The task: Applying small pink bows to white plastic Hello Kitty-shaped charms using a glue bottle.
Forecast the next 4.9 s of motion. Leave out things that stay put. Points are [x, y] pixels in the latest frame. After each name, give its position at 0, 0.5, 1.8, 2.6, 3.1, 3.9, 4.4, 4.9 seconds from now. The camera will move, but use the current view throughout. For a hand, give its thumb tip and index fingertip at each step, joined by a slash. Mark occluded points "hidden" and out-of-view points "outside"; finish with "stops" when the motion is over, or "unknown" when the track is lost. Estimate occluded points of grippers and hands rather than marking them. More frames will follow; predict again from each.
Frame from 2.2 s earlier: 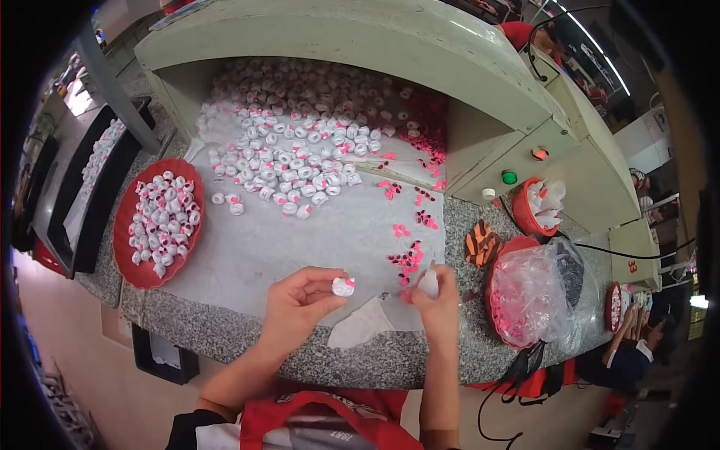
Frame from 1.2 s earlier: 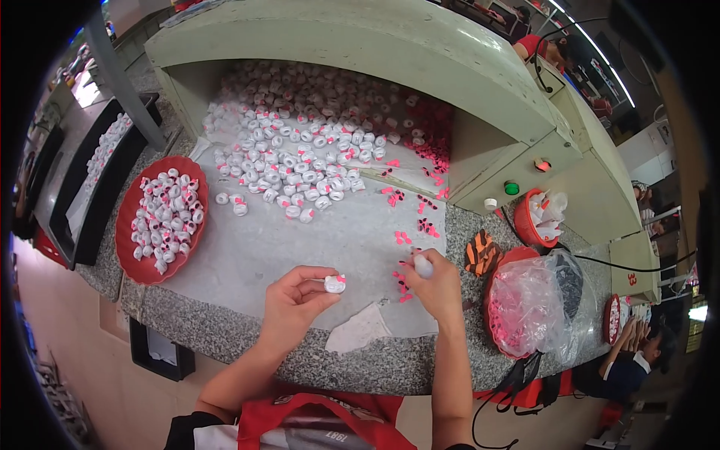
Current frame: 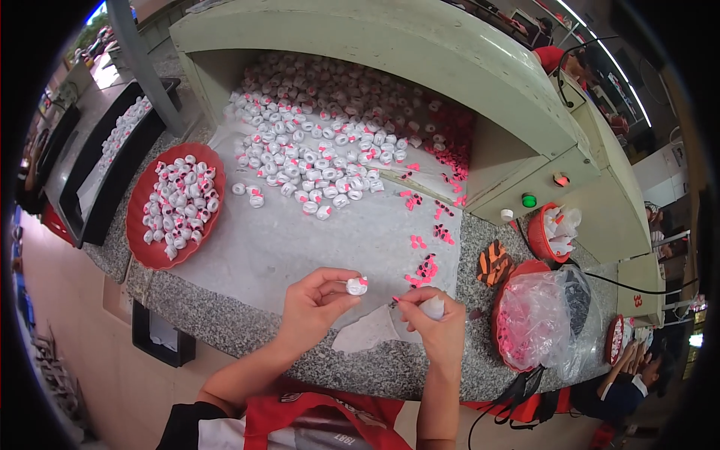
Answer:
translucent glue bottle: [432, 307] [415, 311] [401, 312] [408, 314] [421, 361] [418, 363] [419, 362] [429, 365]
white cat charm: [357, 286] [370, 301] [359, 306] hidden hidden hidden hidden hidden
white cat charm: [257, 201] [257, 201] [257, 201] [324, 244] [370, 294] [371, 294] [368, 294] [375, 296]
tiny pink and black sunglasses piece: [395, 303] [373, 306] hidden hidden hidden hidden hidden hidden
left hand: [354, 300]/[354, 275] [362, 314]/[370, 288] [352, 313]/[357, 297] [315, 248]/[321, 230] [366, 308]/[369, 278] [364, 307]/[367, 280] [364, 309]/[363, 279] [369, 311]/[368, 281]
right hand: [401, 304]/[405, 296] [377, 308]/[387, 299] [363, 310]/[370, 303] [396, 318]/[413, 293] [402, 359]/[420, 340] [400, 350]/[418, 337] [400, 349]/[420, 337] [412, 353]/[425, 340]

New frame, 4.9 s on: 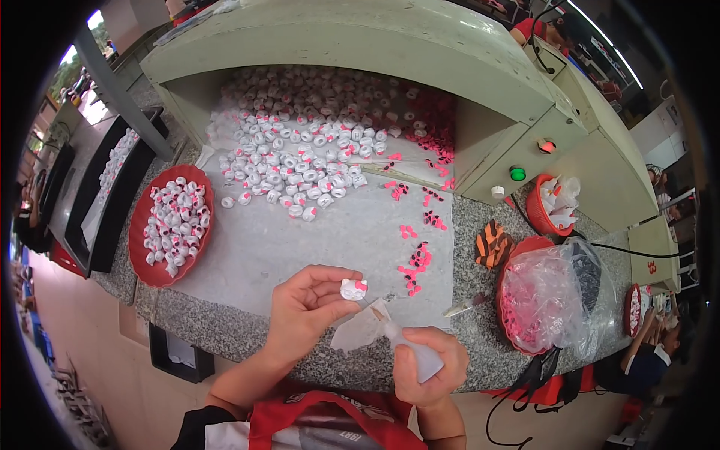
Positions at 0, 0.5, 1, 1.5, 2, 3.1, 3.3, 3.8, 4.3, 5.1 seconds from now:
translucent glue bottle: [417, 357] [426, 280] [404, 278] [395, 309] [406, 313] [406, 308] [403, 301] [413, 316] [378, 299] [410, 304]
white cat charm: [353, 289] [341, 287] [353, 285] [344, 285] [358, 295] [361, 297] [358, 289] [365, 314] [330, 297] hidden
white cat charm: [309, 214] [309, 214] [309, 214] [309, 214] [309, 214] [309, 214] [309, 214] [309, 214] [309, 214] [340, 257]
tiny pink and black sunglasses piece: hidden hidden hidden [350, 299] [359, 303] [368, 303] [364, 294] hidden hidden hidden
left hand: [354, 306]/[350, 275] [343, 303]/[341, 275] [355, 300]/[351, 273] [349, 300]/[346, 273] [358, 310]/[358, 284] [359, 304]/[360, 287] [353, 295]/[355, 279] [360, 325]/[363, 299] [331, 305]/[331, 290] [335, 264]/[338, 242]
right hand: [400, 345]/[411, 330] [420, 275]/[427, 263] [401, 278]/[409, 269] [358, 306]/[363, 297] [368, 306]/[380, 300] [372, 306]/[376, 290] [368, 304]/[373, 286] [371, 326]/[381, 305] [341, 305]/[349, 293] [399, 309]/[410, 289]

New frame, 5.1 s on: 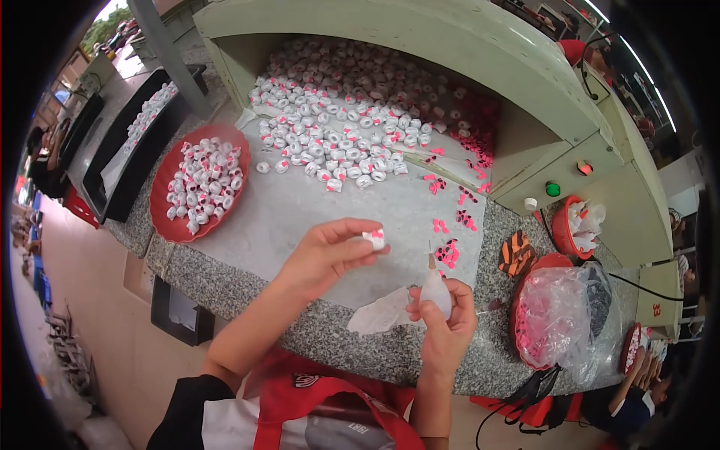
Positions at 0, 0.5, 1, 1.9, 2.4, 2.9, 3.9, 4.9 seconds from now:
translucent glue bottle: [435, 296] [435, 302] [442, 346] [426, 345] [430, 346] [435, 345] [438, 339] [462, 261]
white cat charm: [374, 238] [370, 261] [391, 275] [386, 274] [382, 271] stops
left hand: [368, 244]/[374, 223] [367, 270]/[368, 249] [386, 292]/[392, 255] [379, 287]/[387, 258] [378, 286]/[383, 256] [378, 289]/[384, 256] [378, 285]/[384, 254] [374, 281]/[380, 252]
right hand: [424, 300]/[438, 282] [426, 304]/[437, 285] [424, 341]/[443, 322] [409, 333]/[431, 319] [416, 336]/[432, 320] [419, 332]/[438, 318] [424, 327]/[436, 313] [446, 254]/[449, 251]

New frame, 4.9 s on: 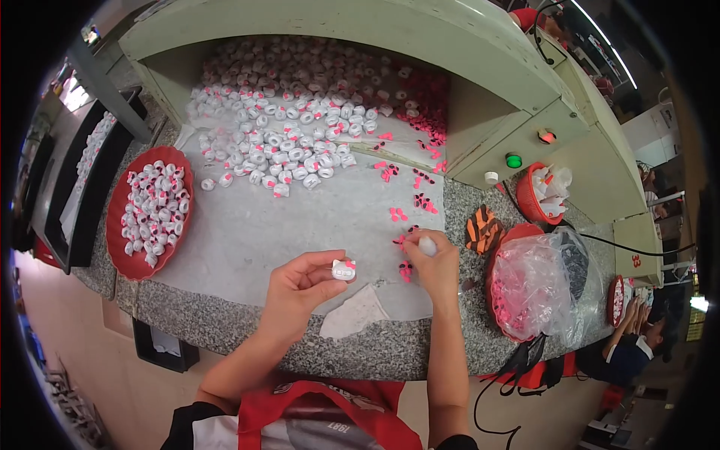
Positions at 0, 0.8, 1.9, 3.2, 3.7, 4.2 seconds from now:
translucent glue bottle: [428, 246] [395, 286] [390, 296] [403, 301] [395, 334] [399, 338]
white cat charm: [344, 270] [347, 279] [350, 293] hidden hidden hidden
white cat charm: [281, 190] [281, 190] [281, 190] [331, 254] [331, 268] [342, 273]
tiny pink and black sunglasses piece: [399, 241] [348, 287] [347, 286] hidden hidden hidden
left hand: [338, 286]/[339, 255] [341, 294]/[346, 266] [340, 307]/[341, 286] [330, 266]/[333, 238] [334, 285]/[330, 254] [340, 285]/[342, 258]
right hand: [409, 242]/[413, 238] [358, 290]/[365, 282] [353, 299]/[359, 285] [389, 303]/[405, 279] [377, 325]/[397, 309] [381, 327]/[400, 310]

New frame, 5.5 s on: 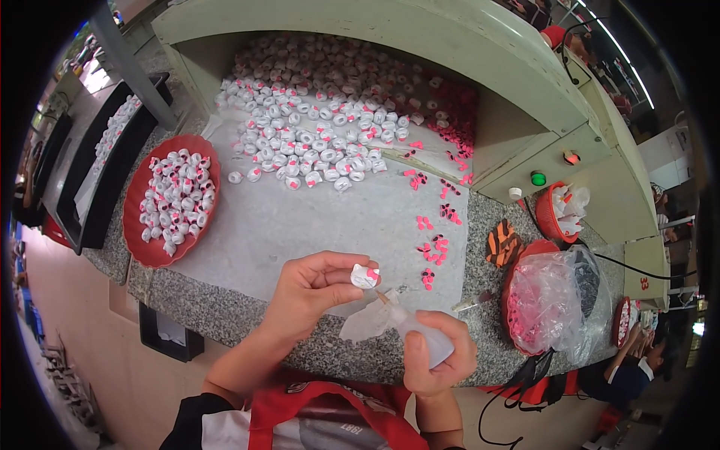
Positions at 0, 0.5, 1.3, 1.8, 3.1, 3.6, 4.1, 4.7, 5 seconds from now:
translucent glue bottle: [426, 340] [426, 251] [434, 294] [427, 304] [437, 309] [408, 294] [389, 279] [412, 287] [424, 335]
white cat charm: [364, 276] [376, 278] [385, 277] [384, 282] [401, 294] [364, 289] hidden hidden hidden
white cat charm: hidden hidden hidden hidden hidden hidden hidden [337, 214] [371, 260]
tiny pink and black sunglasses piece: hidden hidden [386, 285] [386, 291] [397, 290] [366, 281] hidden hidden hidden
left hand: [356, 292]/[362, 258] [368, 295]/[374, 266] [380, 290]/[385, 264] [376, 296]/[384, 271] [384, 303]/[386, 274] [357, 299]/[360, 281] [211, 203]/[206, 190] [331, 221]/[329, 195] [365, 277]/[366, 236]
right hand: [417, 326]/[431, 312] [425, 252]/[431, 245] [398, 288]/[401, 282] [388, 294]/[399, 279] [393, 305]/[405, 286] [371, 292]/[377, 279] [354, 268]/[363, 256] [400, 295]/[424, 270] [408, 333]/[430, 310]

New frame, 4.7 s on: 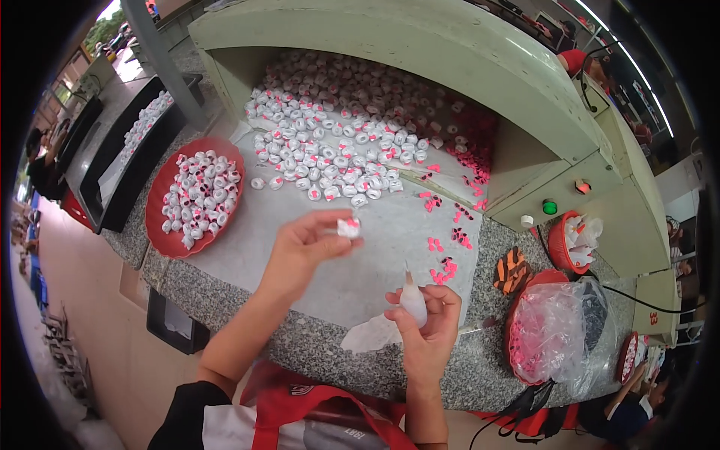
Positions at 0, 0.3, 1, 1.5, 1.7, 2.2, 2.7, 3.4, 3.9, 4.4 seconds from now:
translucent glue bottle: [413, 304] [418, 350] [426, 358] [422, 361] [423, 360] [437, 364] [463, 293] [437, 322] [429, 326] [430, 326]
white cat charm: [349, 227] [375, 273] [384, 286] [373, 284] [374, 285] [385, 286] [373, 292] [392, 293] [390, 302] [394, 305]
left hand: [342, 234]/[343, 209] [369, 290]/[372, 251] [376, 298]/[383, 267] [367, 300]/[372, 264] [368, 301]/[374, 266] [379, 303]/[385, 268] [365, 305]/[371, 274] [384, 307]/[394, 281] [381, 312]/[393, 290] [381, 311]/[388, 280]
right hand: [401, 310]/[426, 289] [403, 346]/[426, 326] [413, 344]/[433, 332] [408, 350]/[425, 337] [409, 347]/[429, 335] [423, 351]/[441, 337] [450, 289]/[455, 281] [405, 307]/[411, 301] [393, 311]/[403, 297] [393, 316]/[406, 302]

